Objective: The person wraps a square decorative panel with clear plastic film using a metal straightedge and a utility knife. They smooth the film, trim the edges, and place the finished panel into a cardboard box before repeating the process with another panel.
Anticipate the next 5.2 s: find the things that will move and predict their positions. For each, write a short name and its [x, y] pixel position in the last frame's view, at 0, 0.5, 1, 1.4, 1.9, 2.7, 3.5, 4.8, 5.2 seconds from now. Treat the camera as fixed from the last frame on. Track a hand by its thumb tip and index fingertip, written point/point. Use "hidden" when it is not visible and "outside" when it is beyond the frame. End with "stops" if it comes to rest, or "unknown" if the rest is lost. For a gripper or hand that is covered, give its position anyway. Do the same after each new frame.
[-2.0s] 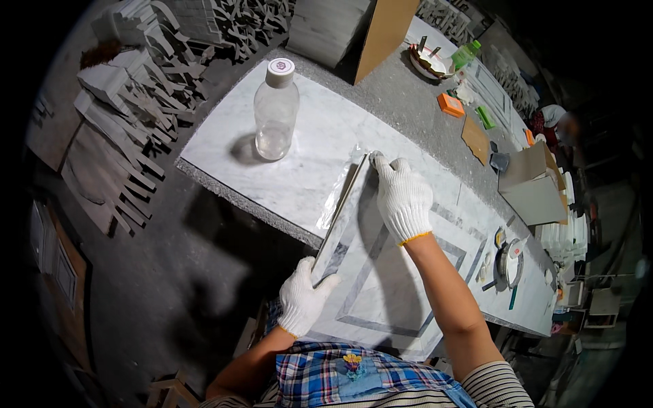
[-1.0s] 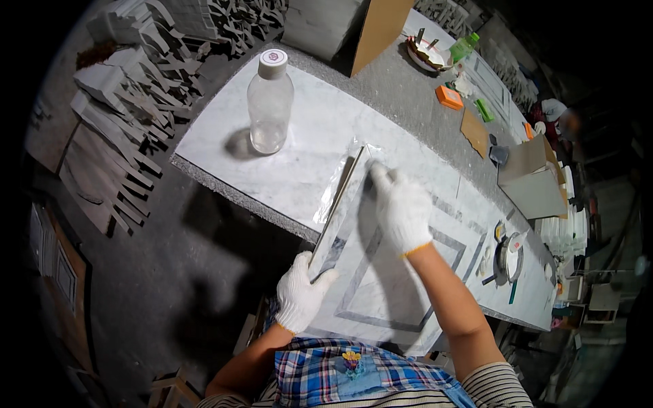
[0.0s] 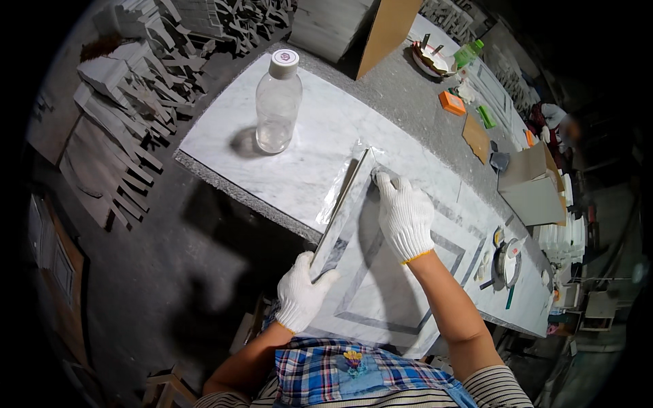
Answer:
square marble panel with gray inlay borders: [393, 275] [392, 275] [394, 276] [395, 278] [395, 278] [396, 278] [396, 269] [386, 264] [393, 267]
small gray sanding pad: [380, 174] [374, 163] [370, 167] [374, 162] [377, 177] [380, 172] [447, 175] hidden hidden
left hand: [336, 274]/[315, 260] [336, 275]/[316, 262] [336, 273]/[316, 261] [339, 273]/[317, 259] [339, 273]/[316, 258] [338, 273]/[316, 259] [324, 277]/[307, 267] [288, 264]/[287, 267] [296, 241]/[300, 247]
right hand: [387, 189]/[379, 172] [385, 189]/[378, 172] [379, 191]/[372, 171] [387, 185]/[380, 170] [389, 194]/[382, 178] [391, 189]/[384, 172] [447, 191]/[445, 177] [457, 316]/[456, 310] [447, 313]/[440, 306]

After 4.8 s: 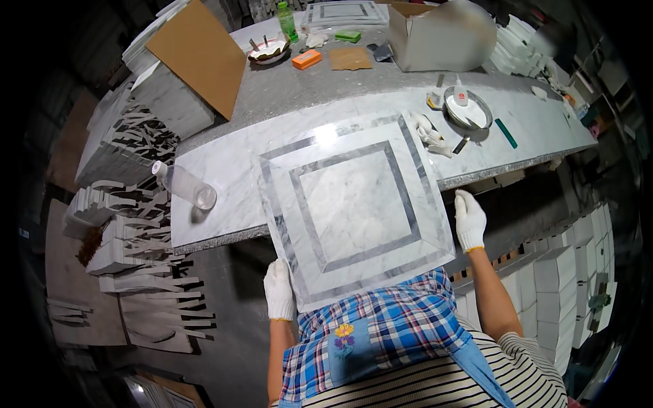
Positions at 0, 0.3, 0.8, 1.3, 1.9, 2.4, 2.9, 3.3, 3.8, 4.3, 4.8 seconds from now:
square marble panel with gray inlay borders: [354, 206] [353, 203] [355, 201] [356, 202] [353, 207] [314, 233] [227, 293] [195, 296] [148, 345] [162, 386] outside
left hand: [278, 260]/[287, 264] [268, 242]/[281, 244] [271, 230]/[285, 234] [279, 221]/[287, 228] [270, 224]/[282, 234] [216, 286]/[223, 273] [192, 361]/[195, 343] [198, 371]/[204, 349] [184, 395]/[189, 380] outside outside
right hand: [459, 195]/[458, 190] [447, 201]/[442, 200] [435, 197]/[432, 196] [430, 186]/[423, 192] [428, 196]/[424, 199] [415, 212]/[412, 207] [311, 214]/[316, 202] [227, 202]/[231, 195] [114, 296]/[121, 289] [121, 332]/[124, 328] [137, 392]/[140, 388]

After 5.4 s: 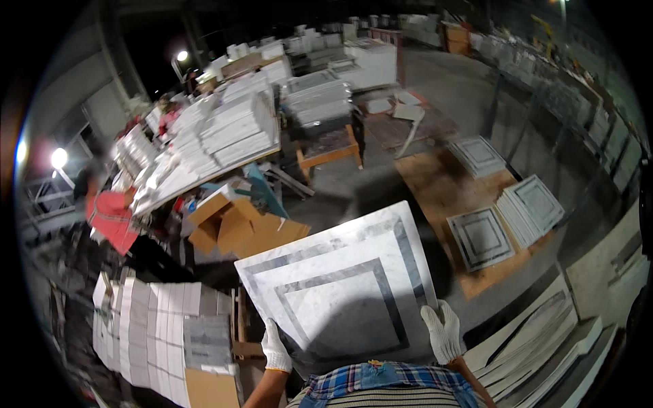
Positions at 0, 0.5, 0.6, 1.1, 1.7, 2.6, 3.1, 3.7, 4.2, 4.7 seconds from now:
square marble panel with gray inlay borders: [340, 309] [350, 221] [356, 206] [361, 145] [389, 131] [433, 132] [459, 142] [479, 152] [479, 155] [479, 157]
left hand: [267, 320]/[277, 319] [283, 249]/[290, 254] [291, 231]/[300, 238] [316, 153]/[321, 161] [359, 118]/[355, 126] [420, 113]/[414, 117] [448, 126]/[444, 131] [469, 137]/[465, 141] [470, 139]/[462, 142] [462, 144]/[454, 147]
right hand: [424, 308]/[427, 308] [416, 209]/[420, 216] [417, 194]/[419, 200] [412, 142]/[413, 147] [420, 142]/[416, 149] [449, 151]/[444, 158] [475, 155]/[470, 162] [492, 165]/[490, 172] [489, 169]/[491, 177] [482, 177]/[485, 183]

